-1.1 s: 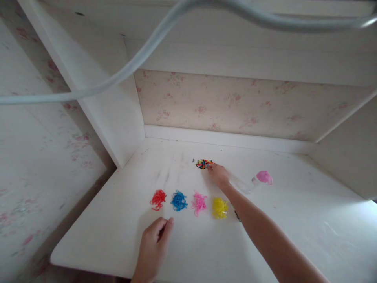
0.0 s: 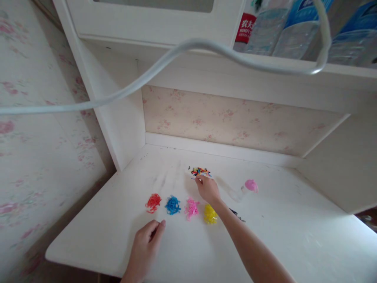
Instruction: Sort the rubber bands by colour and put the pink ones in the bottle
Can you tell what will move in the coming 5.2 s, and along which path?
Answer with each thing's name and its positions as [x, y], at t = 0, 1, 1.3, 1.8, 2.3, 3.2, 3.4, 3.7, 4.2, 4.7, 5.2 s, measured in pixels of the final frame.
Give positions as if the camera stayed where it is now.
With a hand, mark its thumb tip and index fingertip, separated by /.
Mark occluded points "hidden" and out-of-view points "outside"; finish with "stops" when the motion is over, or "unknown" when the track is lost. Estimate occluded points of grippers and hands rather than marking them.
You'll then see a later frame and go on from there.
blue rubber band: [193, 178] [189, 179] [175, 198] hidden hidden hidden hidden hidden hidden hidden hidden
blue rubber band: hidden hidden hidden hidden hidden hidden hidden [206, 171] [198, 177] [178, 200] hidden
left hand: [165, 224]/[156, 240] [165, 224]/[156, 240] [165, 225]/[156, 242] [166, 227]/[158, 243] [184, 206]/[175, 218] [206, 175]/[204, 172] unknown
right hand: [197, 179]/[195, 181] [192, 177]/[191, 181] [179, 196]/[180, 203] [181, 207]/[182, 213] [242, 233]/[237, 233] [256, 235]/[247, 236] [254, 235]/[246, 234] [253, 236]/[246, 234] [256, 239]/[249, 236] [253, 241]/[247, 240] [250, 235]/[245, 234]

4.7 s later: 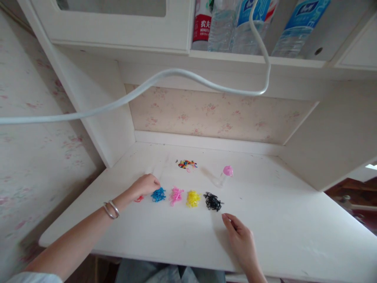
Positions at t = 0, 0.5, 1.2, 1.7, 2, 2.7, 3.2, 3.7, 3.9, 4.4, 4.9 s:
pink rubber band: [188, 171] [188, 171] [189, 171] [178, 187] [178, 189] hidden hidden hidden hidden hidden hidden
pink rubber band: hidden hidden hidden hidden hidden [193, 168] [189, 173] [174, 189] hidden hidden hidden
left hand: [158, 188]/[156, 192] [152, 196]/[150, 204] [140, 210]/[136, 222] [139, 209]/[136, 221] [139, 210]/[136, 221] [140, 208]/[136, 221] [140, 209]/[135, 222] [141, 213]/[135, 225] [142, 215]/[136, 227] [163, 203]/[163, 203] [191, 176]/[190, 177]
right hand: [224, 217]/[222, 217] [222, 212]/[220, 213] [187, 174]/[190, 172] [180, 185]/[178, 188] [180, 187]/[178, 189] [194, 169]/[196, 169] [190, 171]/[189, 174] [178, 190]/[176, 199] [188, 204]/[187, 211] [219, 214]/[216, 214] [218, 219]/[212, 221]

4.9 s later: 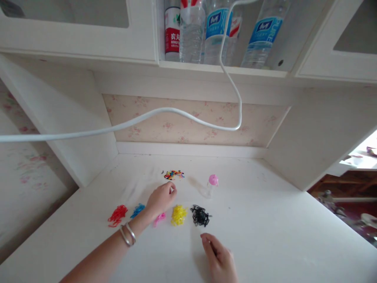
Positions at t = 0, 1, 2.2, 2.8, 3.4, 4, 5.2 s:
pink rubber band: hidden [182, 173] [162, 207] [152, 223] [156, 217] hidden hidden
left hand: [174, 190]/[174, 191] [185, 178]/[183, 175] [158, 207]/[161, 215] [149, 225]/[148, 228] [155, 221]/[154, 223] [129, 243]/[134, 242] unknown

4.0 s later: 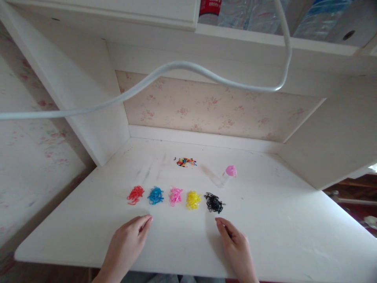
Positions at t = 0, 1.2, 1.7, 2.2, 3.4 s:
blue rubber band: hidden hidden [182, 165] [188, 167] [146, 188]
right hand: [218, 223]/[214, 221] [182, 165]/[183, 168] [180, 166]/[184, 168] [186, 165]/[188, 167] [149, 188]/[147, 193]

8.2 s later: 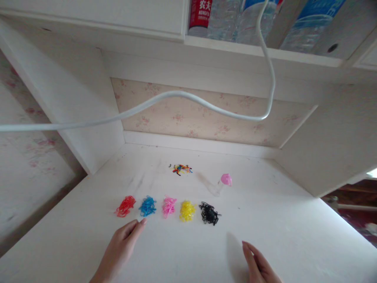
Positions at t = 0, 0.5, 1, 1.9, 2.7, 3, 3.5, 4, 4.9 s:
red rubber band: hidden hidden hidden hidden hidden [177, 171] [161, 177] [122, 203] hidden
left hand: [145, 222]/[131, 238] [137, 228]/[121, 245] [133, 229]/[120, 248] unknown

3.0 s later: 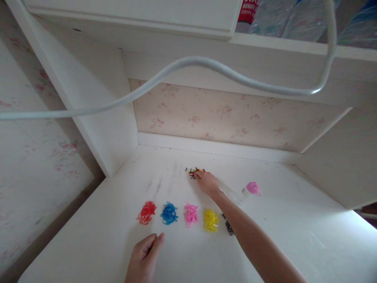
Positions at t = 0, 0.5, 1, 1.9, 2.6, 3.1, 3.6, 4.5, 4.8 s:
red rubber band: [196, 175] [183, 183] [148, 211] hidden hidden hidden hidden hidden hidden
black rubber band: hidden hidden hidden hidden hidden [203, 176] [238, 212] hidden hidden
left hand: [163, 233]/[151, 254] [161, 235]/[151, 257] [160, 239]/[149, 261] [205, 197]/[202, 203] unknown
right hand: [196, 174]/[195, 177] [188, 182]/[184, 184] [154, 210]/[156, 216] [263, 253]/[257, 249] [267, 253]/[260, 250] [266, 252]/[259, 250] [266, 251]/[258, 249] [240, 222]/[235, 221] [206, 188]/[205, 190]

